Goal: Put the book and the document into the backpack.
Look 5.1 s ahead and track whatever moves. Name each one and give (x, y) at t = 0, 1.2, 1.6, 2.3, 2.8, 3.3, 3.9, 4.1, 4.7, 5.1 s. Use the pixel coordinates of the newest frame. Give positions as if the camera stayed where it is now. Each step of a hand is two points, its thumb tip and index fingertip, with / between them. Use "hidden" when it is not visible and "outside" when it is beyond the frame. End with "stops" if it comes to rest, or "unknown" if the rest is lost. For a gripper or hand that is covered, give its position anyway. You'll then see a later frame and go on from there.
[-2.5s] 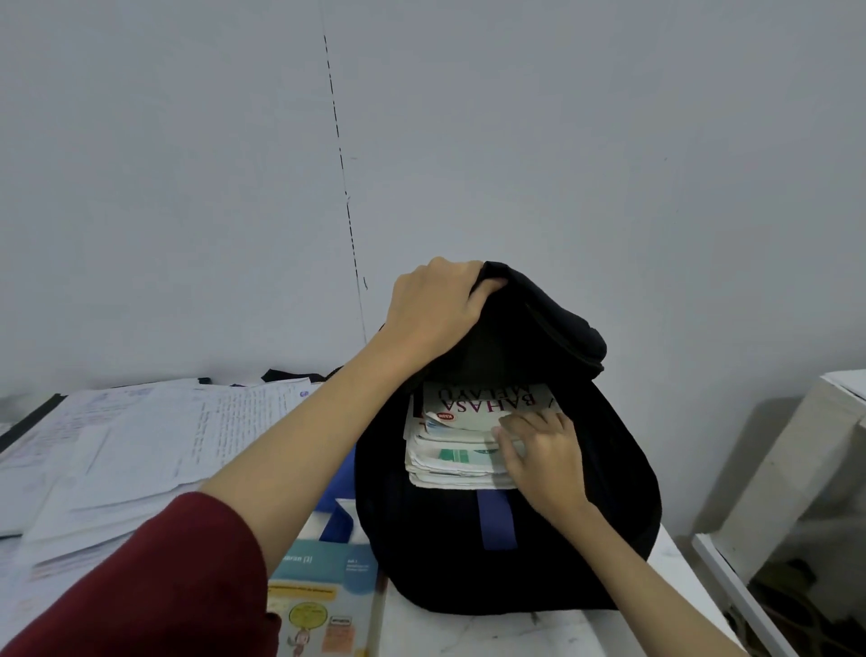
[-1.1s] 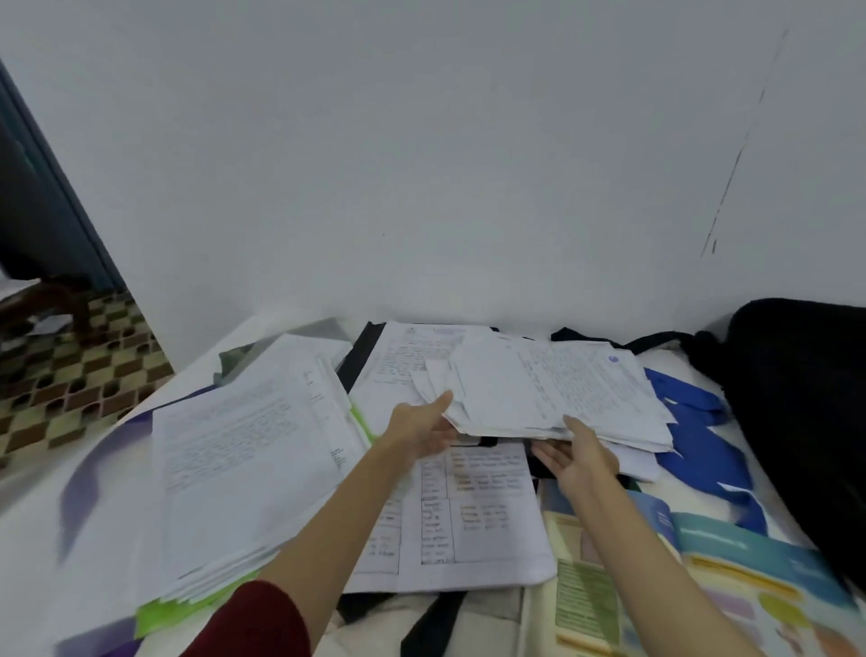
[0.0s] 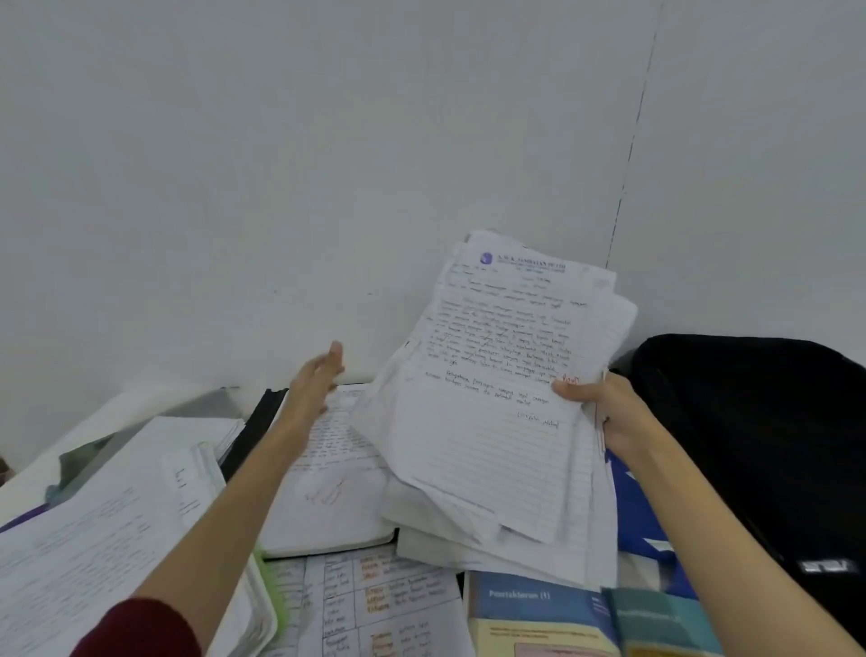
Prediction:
stack of handwritten letterhead papers: (498, 393) (496, 352) (515, 329) (544, 367) (541, 365) (540, 368) (534, 369) (523, 370) (443, 416) (212, 502)
left hand: (340, 340)/(341, 357) (416, 313)/(420, 317) (442, 309)/(412, 312) (502, 346)/(484, 341) (483, 345)/(461, 341) (500, 398)/(484, 376) (500, 414)/(484, 385) (497, 424)/(483, 396) (397, 416)/(396, 412) (113, 507)/(150, 512)
right hand: (549, 390)/(545, 365) (535, 329)/(545, 322) (548, 315)/(558, 305) (583, 373)/(585, 358) (594, 374)/(593, 367) (602, 382)/(599, 372) (579, 391)/(587, 370) (566, 394)/(571, 370) (488, 392)/(483, 366) (286, 452)/(286, 416)

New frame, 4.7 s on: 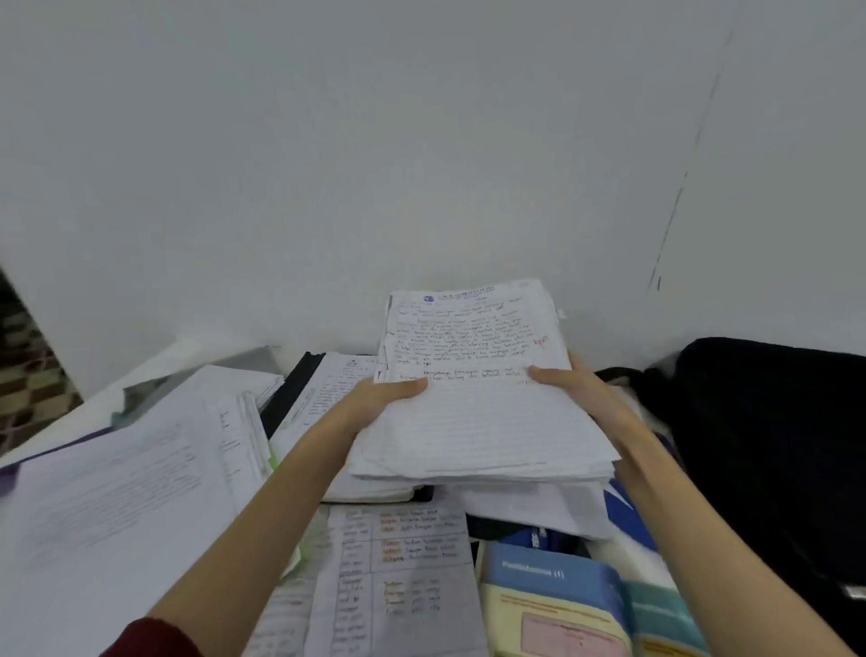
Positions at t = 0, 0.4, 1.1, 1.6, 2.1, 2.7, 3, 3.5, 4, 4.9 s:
stack of handwritten letterhead papers: (474, 383) (273, 430) (176, 491) (172, 520) (187, 508) (189, 367) (317, 292) (365, 342) (354, 308) (363, 320)
pile of loose white sheets: (129, 508) (129, 508) (129, 508) outside (133, 584) (128, 314) (242, 231) hidden hidden hidden
left hand: (428, 381)/(428, 379) (169, 427)/(199, 439) (37, 489)/(50, 514) (89, 503)/(94, 488) (91, 471)/(94, 461) (111, 353)/(109, 313) (257, 284)/(242, 253) (309, 319)/(313, 315) (302, 278)/(300, 268) (303, 323)/(317, 336)
right hand: (521, 370)/(518, 345) (321, 402)/(325, 370) (205, 462)/(213, 426) (196, 484)/(233, 468) (218, 477)/(241, 470) (222, 343)/(302, 332) (376, 288)/(377, 272) (402, 342)/(416, 327) (393, 291)/(399, 288) (382, 378)/(410, 357)

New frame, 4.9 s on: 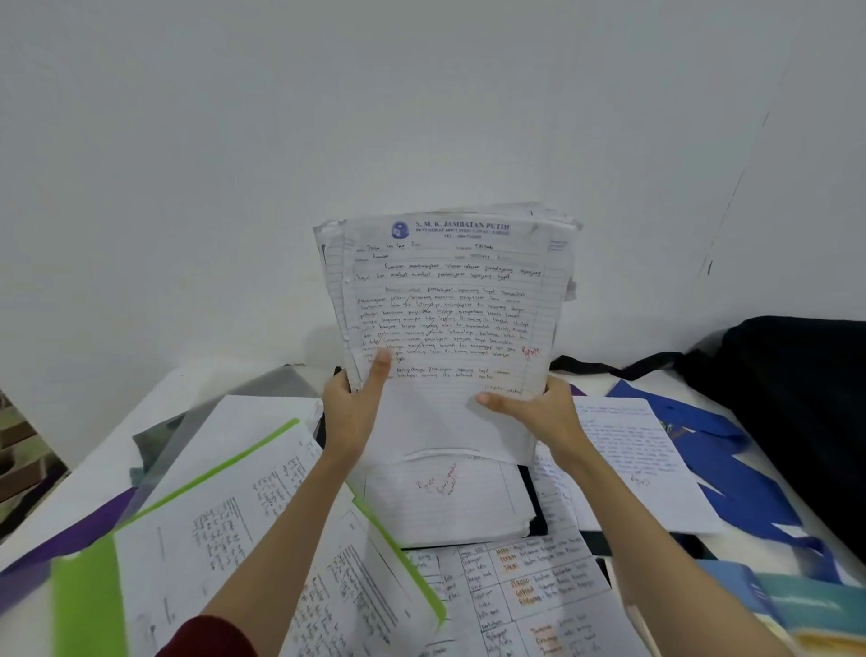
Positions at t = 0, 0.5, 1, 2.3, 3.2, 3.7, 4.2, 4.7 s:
stack of handwritten letterhead papers: (447, 336) (445, 339) (438, 315) (275, 594) (441, 501) (508, 520) (496, 530) (493, 531)
green folder with clear cover: (237, 542) (237, 542) (237, 542) outside outside outside outside outside
left hand: (390, 347)/(391, 357) (399, 373)/(384, 359) (390, 338)/(376, 332) (171, 638)/(164, 626) (342, 509)/(337, 552) (420, 497)/(417, 516) (406, 506)/(415, 494) (410, 504)/(411, 503)
right hand: (478, 398)/(494, 370) (482, 383)/(491, 365) (470, 333)/(483, 339) (320, 496)/(377, 504) (482, 467)/(468, 447) (550, 479)/(568, 484) (559, 483)/(594, 509) (574, 498)/(585, 508)

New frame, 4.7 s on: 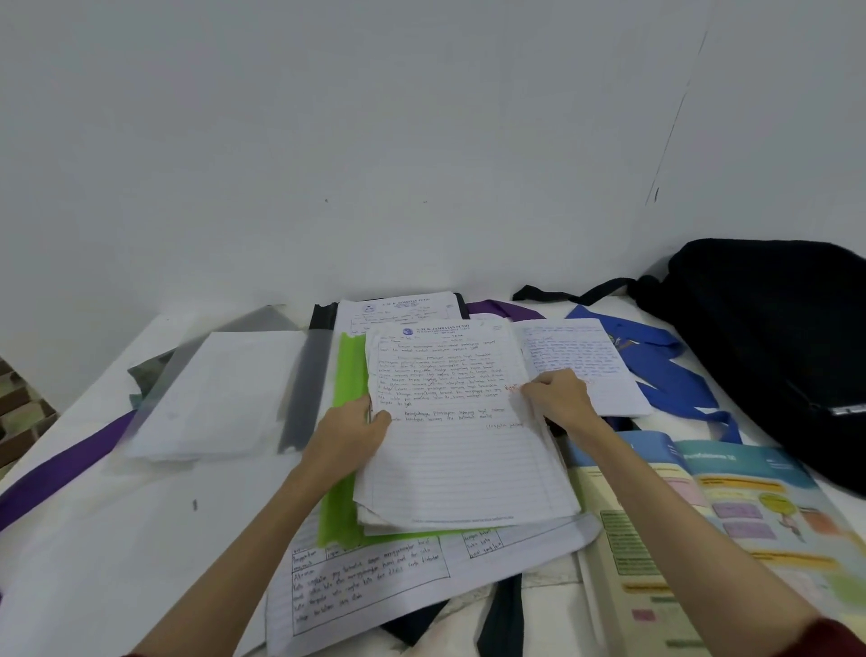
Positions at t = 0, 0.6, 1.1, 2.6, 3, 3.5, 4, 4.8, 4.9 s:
green folder with clear cover: (345, 474) (345, 474) (345, 474) (345, 474) (345, 474) (308, 487) (209, 510) (440, 422) (445, 418)
left hand: (384, 401)/(386, 404) (374, 381)/(364, 398) (375, 357)/(377, 361) (386, 438)/(347, 471) (381, 442)/(358, 469) (206, 468)/(158, 457) (213, 386)/(232, 364) (420, 420)/(358, 364) (423, 421)/(364, 371)
right hand: (527, 392)/(534, 396) (521, 377)/(530, 391) (511, 355)/(525, 367) (521, 412)/(537, 419) (533, 404)/(537, 420) (318, 440)/(312, 422) (286, 382)/(293, 407) (505, 402)/(532, 393) (495, 389)/(523, 398)

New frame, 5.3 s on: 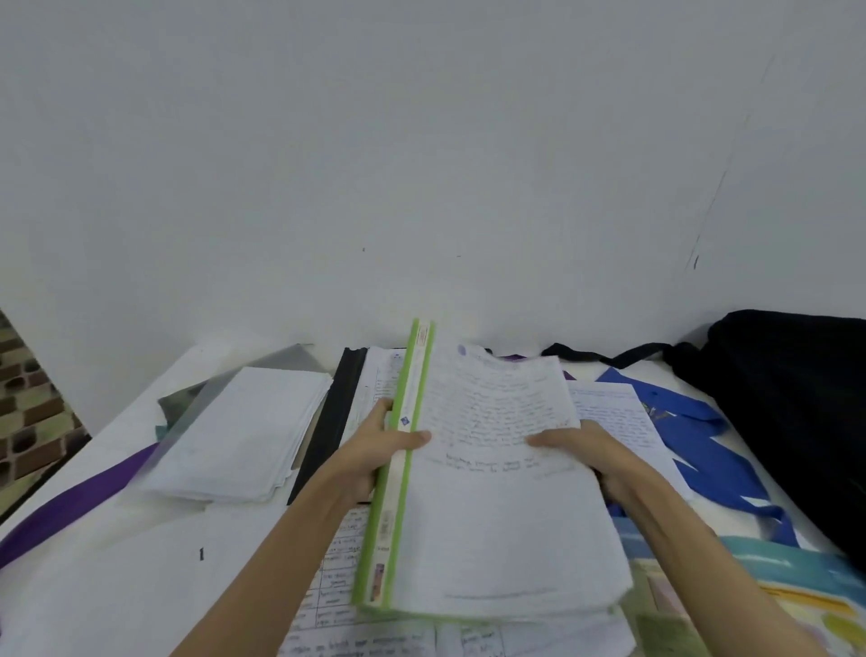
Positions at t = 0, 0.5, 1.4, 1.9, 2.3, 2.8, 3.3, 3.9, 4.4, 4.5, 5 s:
black backpack: (798, 406) (798, 406) (798, 406) (798, 406) (798, 406) (798, 406) outside outside outside outside outside
stack of handwritten letterhead papers: (503, 474) (451, 302) (442, 329) (442, 330) (516, 379) outside outside outside outside outside outside
green folder with clear cover: (487, 474) (435, 302) (427, 328) (429, 329) (503, 378) outside outside outside outside outside outside
left hand: (432, 435)/(416, 408) (393, 329)/(374, 295) (403, 368)/(386, 338) (406, 372)/(386, 348) (461, 376)/(455, 364) (767, 442)/(743, 437) outside (756, 375)/(781, 362) outside outside outside
right hand: (526, 440)/(531, 432) (516, 263)/(494, 265) (514, 373)/(490, 344) (486, 387)/(481, 356) (558, 386)/(544, 371) outside outside outside outside outside outside

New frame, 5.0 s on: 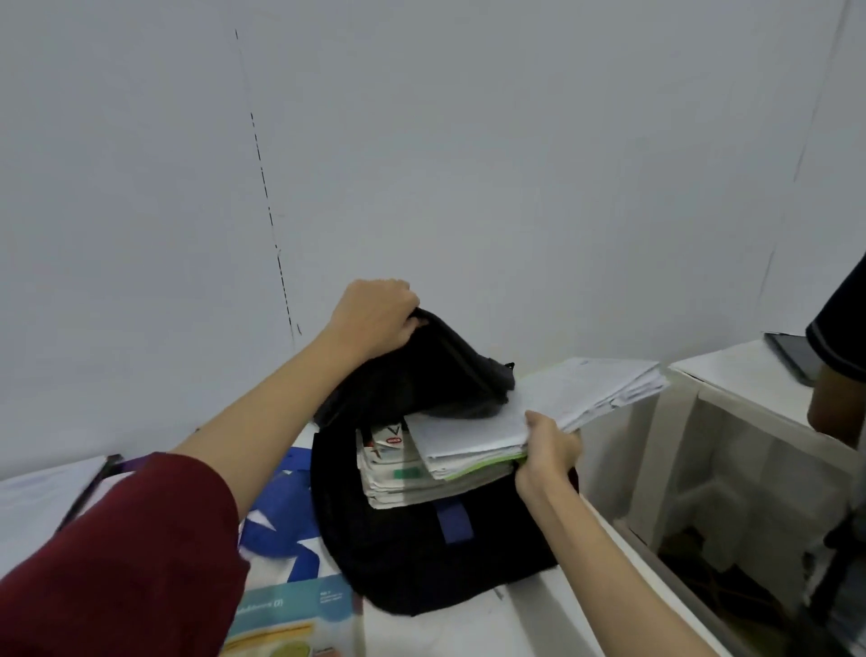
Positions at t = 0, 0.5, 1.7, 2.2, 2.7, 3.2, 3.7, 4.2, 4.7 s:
black backpack: (433, 512) (428, 517) (436, 526) (409, 519) (385, 517) stops
stack of handwritten letterhead papers: (534, 409) (497, 436) (469, 451) (522, 453) (513, 465) (575, 518) (558, 520) stops
green folder with clear cover: (521, 420) (504, 441) (479, 458) (533, 458) (523, 469) (587, 526) (570, 527) stops
Bahasa Melayu book: (388, 440) hidden hidden hidden hidden (427, 427) (437, 422) (441, 420) (440, 407)
left hand: (426, 306)/(403, 305) (430, 262)/(409, 275) (421, 287)/(450, 289) (358, 401)/(344, 350) (313, 431)/(334, 410) (373, 459)/(388, 431) (359, 473)/(375, 446) (349, 443)/(360, 443) (382, 410)/(411, 412)
right hand: (522, 416)/(545, 412) (412, 410)/(377, 431) (508, 460)/(512, 445) (577, 477)/(579, 457) (576, 490)/(580, 473) (666, 556)/(659, 517) (654, 555)/(643, 517) (654, 565)/(647, 523) (661, 555)/(651, 518)

